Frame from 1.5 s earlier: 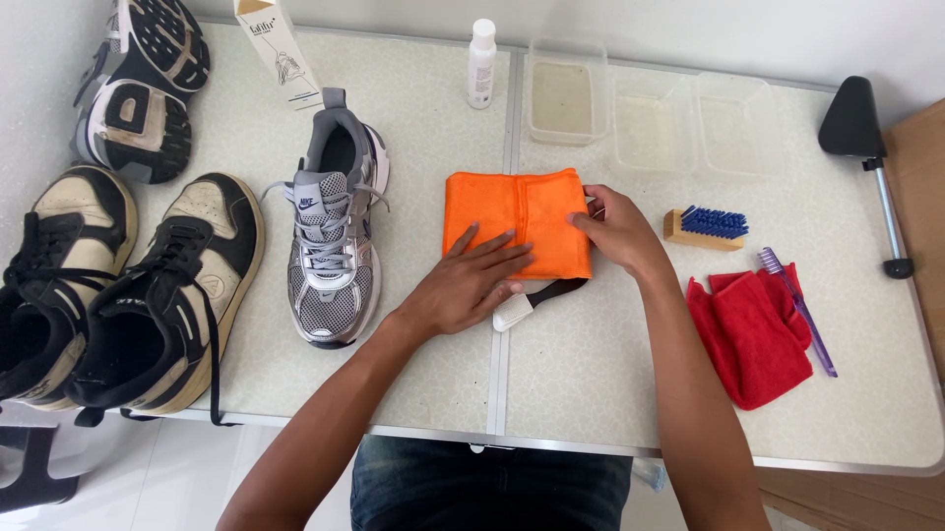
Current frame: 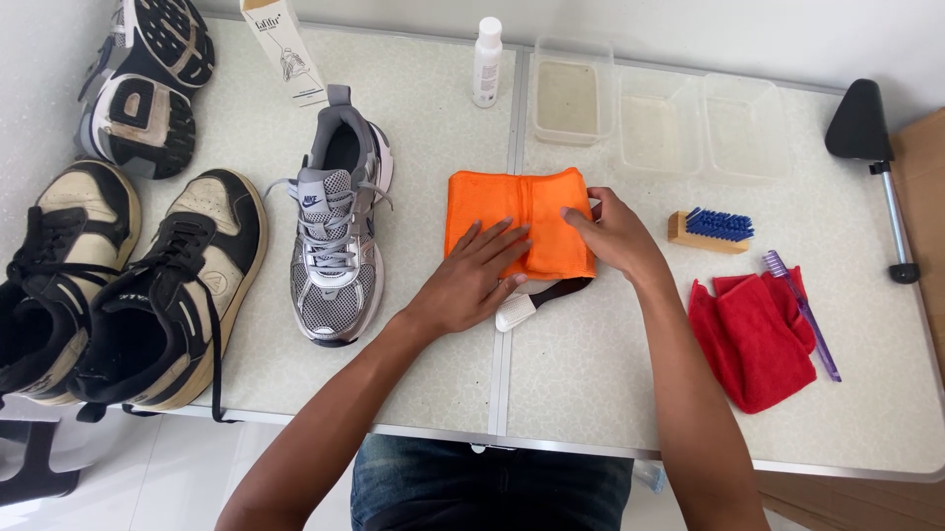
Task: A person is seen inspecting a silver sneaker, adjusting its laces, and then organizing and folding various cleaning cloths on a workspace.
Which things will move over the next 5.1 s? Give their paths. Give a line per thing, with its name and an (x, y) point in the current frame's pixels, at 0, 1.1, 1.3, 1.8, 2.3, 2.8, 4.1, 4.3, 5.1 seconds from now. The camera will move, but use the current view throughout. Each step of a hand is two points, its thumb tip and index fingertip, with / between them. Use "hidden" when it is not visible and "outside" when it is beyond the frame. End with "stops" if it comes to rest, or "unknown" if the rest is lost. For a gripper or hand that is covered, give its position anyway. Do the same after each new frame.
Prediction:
orange cloth: (521, 223) (475, 210) (461, 219) (473, 219) (474, 220) (480, 223) (505, 211) stops
black-handled brush with white bristles: (537, 299) (537, 299) (537, 299) (537, 299) (537, 299) (544, 299) (572, 239) (580, 228) (580, 228)
red cloth: (753, 338) (753, 338) (753, 338) (753, 338) (753, 338) (753, 338) (753, 338) (753, 338) (665, 298)
left hand: (525, 279)/(534, 243) (475, 225)/(468, 197) (471, 227)/(441, 188) (473, 239)/(467, 191) (483, 249)/(479, 205) (492, 249)/(490, 208) (506, 270)/(511, 227) (513, 276)/(510, 225) (516, 266)/(512, 224)
right hand: (566, 215)/(585, 196) (488, 221)/(504, 167) (490, 226)/(487, 175) (503, 226)/(497, 188) (501, 229)/(489, 203) (548, 312)/(549, 299) (559, 236)/(579, 228) (631, 239)/(651, 235) (694, 273)/(695, 260)

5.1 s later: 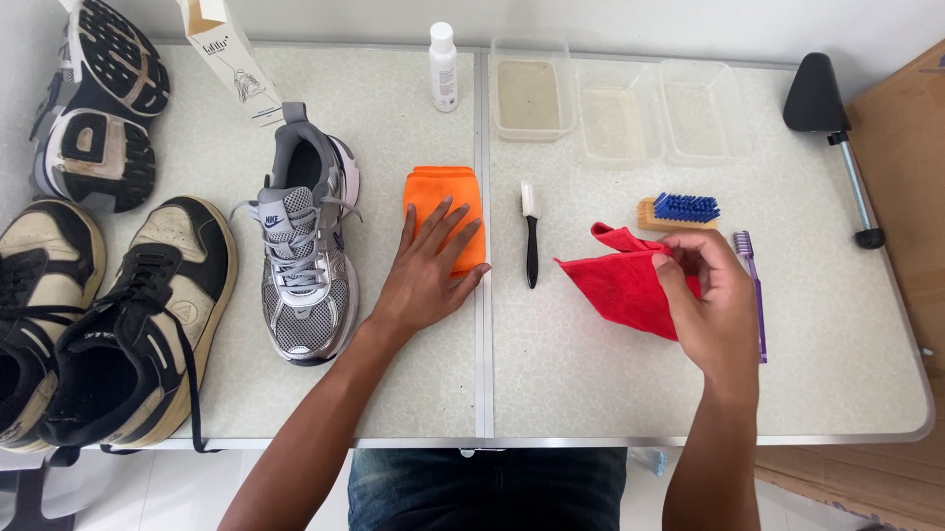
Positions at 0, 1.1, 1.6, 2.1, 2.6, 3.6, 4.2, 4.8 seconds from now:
red cloth: (632, 286) (552, 289) (532, 279) (534, 268) (565, 152) (535, 285) (538, 265) (536, 264)
left hand: (488, 267)/(480, 226) (475, 261)/(490, 257) (440, 249)/(452, 248) (442, 216)/(443, 220) (427, 55)/(435, 54) (443, 343)/(445, 333) (437, 209)/(439, 191) (446, 206)/(433, 183)
right hand: (658, 259)/(658, 246) (566, 257)/(531, 229) (587, 247)/(619, 264) (647, 246)/(664, 208) (748, 78)/(787, 79) (674, 353)/(662, 342) (634, 236)/(631, 228) (626, 238)/(629, 225)

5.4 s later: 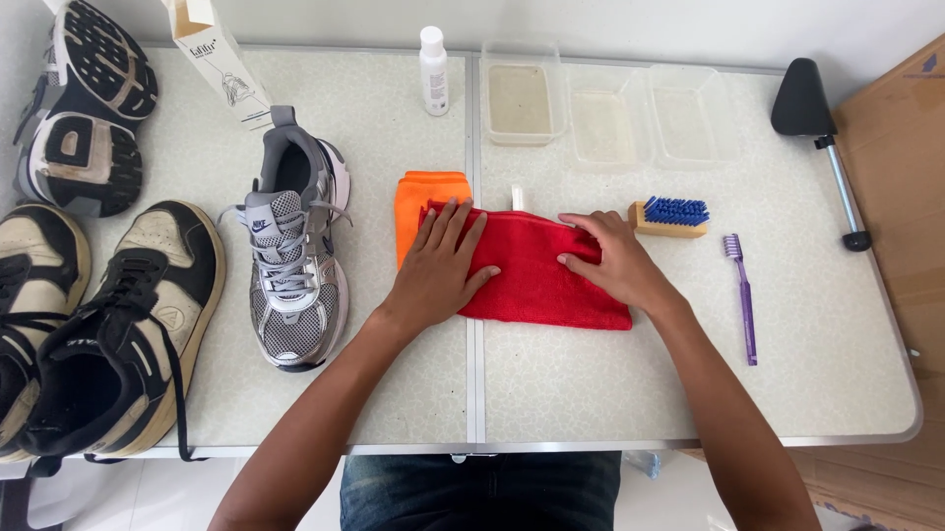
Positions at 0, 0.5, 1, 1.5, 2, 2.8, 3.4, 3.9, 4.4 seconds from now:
red cloth: (529, 268) (531, 270) (529, 268) (528, 268) (529, 266) (529, 267) (528, 267) (521, 264) (510, 262)
left hand: (498, 266)/(485, 220) (497, 265)/(485, 219) (497, 265)/(485, 219) (498, 266)/(486, 220) (498, 266)/(486, 219) (497, 261)/(482, 215) (514, 273)/(508, 226) (624, 335)/(608, 308) (590, 323)/(578, 318)
right hand: (561, 262)/(561, 221) (591, 246)/(593, 227) (601, 250)/(604, 239) (606, 246)/(601, 232) (592, 255)/(602, 241) (599, 240)/(594, 224) (617, 238)/(614, 222) (611, 235)/(607, 220) (596, 223)/(597, 210)

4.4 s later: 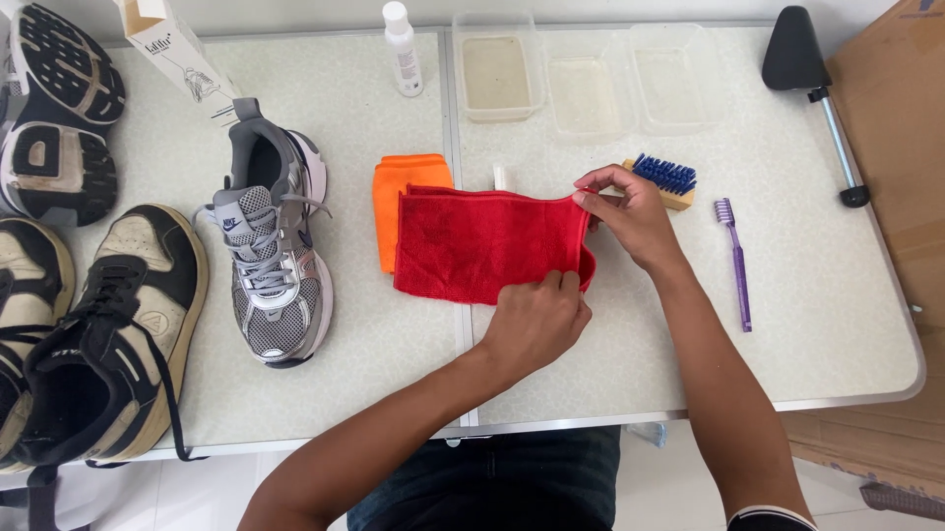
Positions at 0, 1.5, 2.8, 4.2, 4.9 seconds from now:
red cloth: (492, 245) (478, 244) (477, 242) (440, 236) (444, 243)
left hand: (576, 301)/(564, 297) (525, 306)/(519, 294) (521, 299)/(527, 279) (497, 287)/(481, 274) (432, 263)/(425, 229)
right hand: (577, 198)/(577, 184) (543, 215)/(545, 202) (550, 195)/(551, 184) (468, 181)/(461, 170) (437, 186)/(439, 177)

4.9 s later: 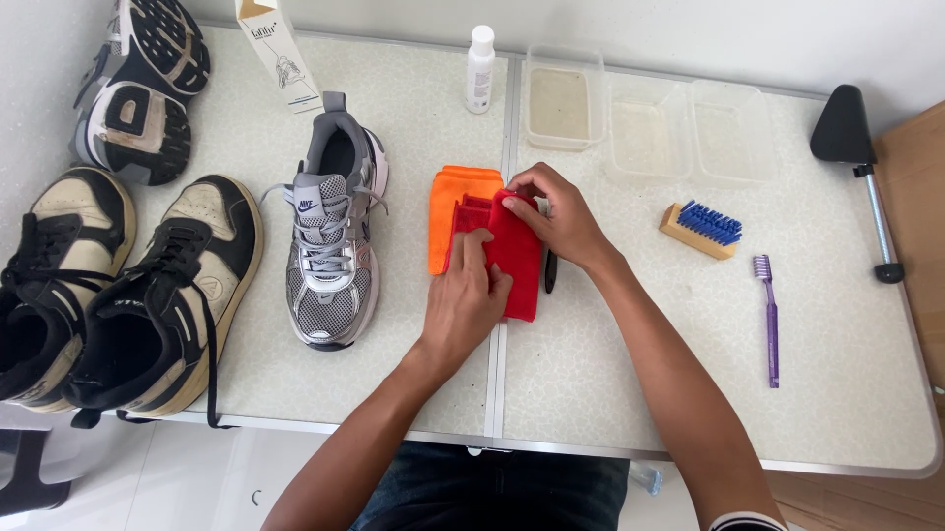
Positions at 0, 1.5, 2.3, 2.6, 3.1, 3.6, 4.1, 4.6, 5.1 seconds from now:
red cloth: (502, 254) (500, 264) (473, 207) (470, 215) (478, 215) (482, 215) (477, 217) (475, 216) (485, 216)
silver Nike sneaker: (334, 235) (334, 235) (334, 235) (334, 235) (334, 235) (334, 235) (334, 235) (341, 231) (513, 329)
left hand: (488, 271)/(488, 238) (498, 234)/(463, 190) (456, 174)/(423, 148) (450, 204)/(418, 153) (464, 212)/(440, 173) (473, 217)/(446, 174) (388, 187)/(355, 144) (329, 198)/(314, 181) (520, 327)/(527, 310)
right hand: (505, 199)/(508, 191) (502, 228)/(485, 200) (497, 199)/(494, 161) (495, 206)/(500, 159) (502, 219)/(520, 167) (483, 203)/(488, 187) (495, 205)/(501, 181) (495, 205)/(504, 177) (627, 286)/(567, 202)

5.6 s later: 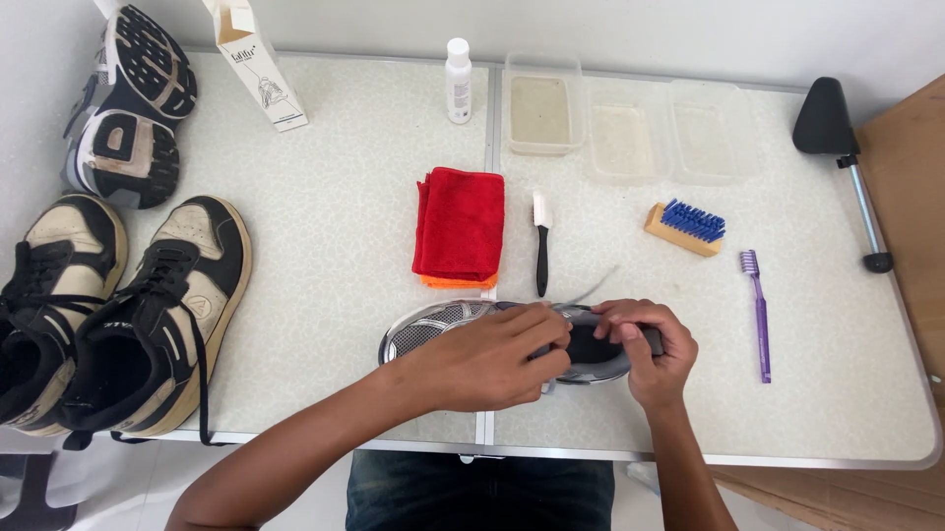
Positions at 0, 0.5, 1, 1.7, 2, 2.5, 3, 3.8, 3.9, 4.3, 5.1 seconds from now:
orange cloth: (458, 282) (458, 282) (446, 274) (488, 260) (491, 260) (488, 265) (469, 268) (469, 268) (469, 268) (463, 266) (414, 250)
red cloth: (459, 224) (459, 222) (464, 211) (467, 201) (466, 202) (464, 204) (472, 210) (470, 213) (470, 213) (464, 211) (419, 188)
left hand: (547, 368)/(561, 359) (445, 217)/(415, 194) (460, 211)/(428, 176) (472, 255)/(493, 218) (479, 253)/(494, 229) (492, 257)/(495, 232) (488, 206)/(498, 182) (503, 205)/(487, 163) (468, 188)/(447, 155) (460, 221)/(430, 178) (418, 197)/(388, 151)
right hand: (624, 320)/(612, 320) (574, 235)/(570, 221) (551, 241)/(559, 200) (559, 235)/(560, 205) (557, 237)/(557, 209) stops

